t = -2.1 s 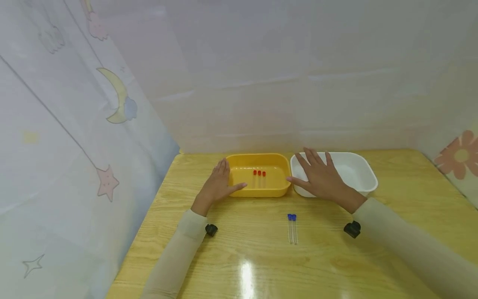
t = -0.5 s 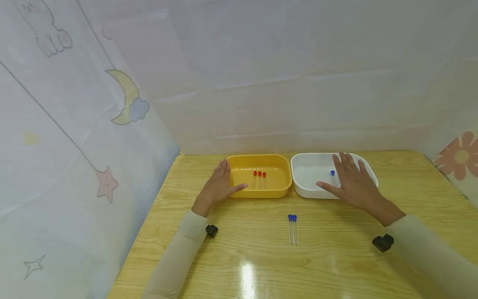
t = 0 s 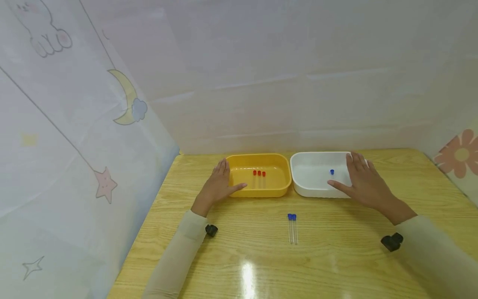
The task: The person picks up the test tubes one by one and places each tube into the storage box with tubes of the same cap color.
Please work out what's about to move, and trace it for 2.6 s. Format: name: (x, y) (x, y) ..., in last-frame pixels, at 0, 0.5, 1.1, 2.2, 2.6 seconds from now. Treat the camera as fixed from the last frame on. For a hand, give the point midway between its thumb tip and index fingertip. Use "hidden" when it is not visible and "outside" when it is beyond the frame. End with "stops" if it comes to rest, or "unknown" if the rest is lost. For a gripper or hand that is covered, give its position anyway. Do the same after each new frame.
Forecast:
right hand: (347, 170) (357, 171) stops

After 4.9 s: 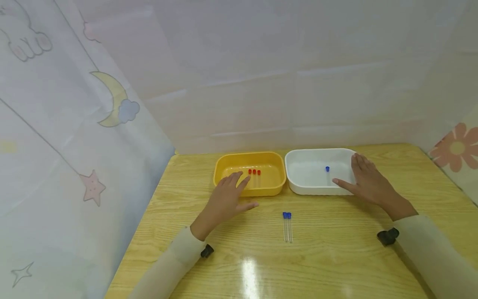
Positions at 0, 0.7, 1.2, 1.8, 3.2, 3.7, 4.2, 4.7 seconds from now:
left hand: (258, 192) (269, 203) (276, 210) (284, 219) (292, 229) stops

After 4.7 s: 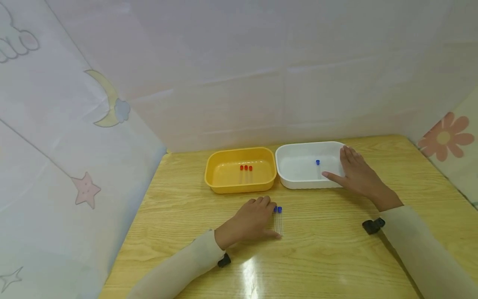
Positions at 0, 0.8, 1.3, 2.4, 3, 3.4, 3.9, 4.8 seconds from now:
blue-capped test tube: (277, 221) (277, 219) (281, 216) (288, 206) (290, 197) (286, 187) (288, 179) (293, 171)
left hand: (283, 223) (285, 221) (287, 218) (295, 206) (296, 198) (292, 187) (292, 180) (300, 172)

